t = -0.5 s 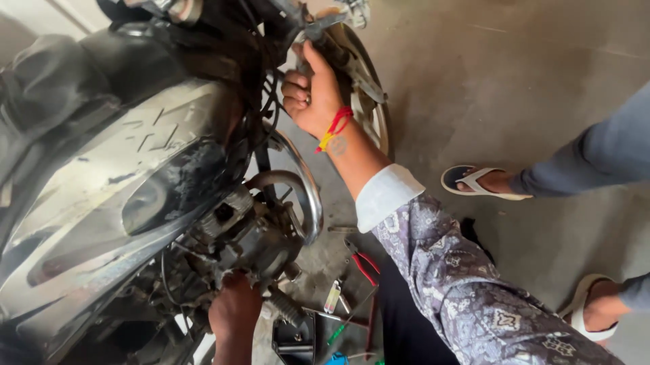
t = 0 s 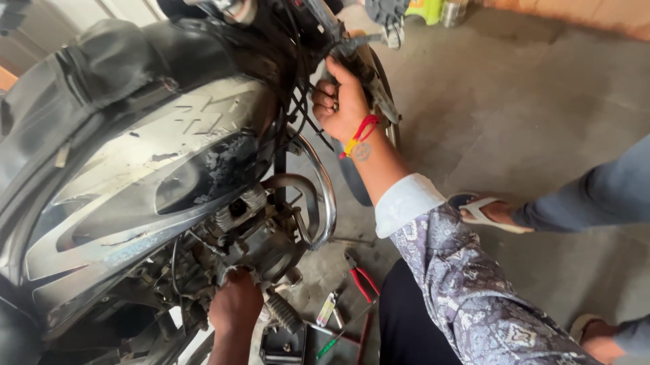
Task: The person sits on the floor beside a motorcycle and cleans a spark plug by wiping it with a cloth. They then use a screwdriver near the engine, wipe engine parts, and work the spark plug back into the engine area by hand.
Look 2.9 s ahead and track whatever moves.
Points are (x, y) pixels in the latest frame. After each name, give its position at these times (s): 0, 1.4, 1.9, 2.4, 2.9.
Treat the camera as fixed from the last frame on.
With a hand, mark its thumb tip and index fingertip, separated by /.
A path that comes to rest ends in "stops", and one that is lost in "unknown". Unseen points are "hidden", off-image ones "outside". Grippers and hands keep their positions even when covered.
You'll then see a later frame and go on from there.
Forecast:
dirty white cloth: (232, 272) (232, 261) (247, 271) (266, 285) (295, 306)
left hand: (257, 285)/(239, 277) (248, 275)/(243, 274) unknown
right hand: (333, 56)/(332, 63) (280, 4)/(318, 13) (289, 281)/(308, 285) (337, 315)/(331, 310) (324, 258)/(322, 251)

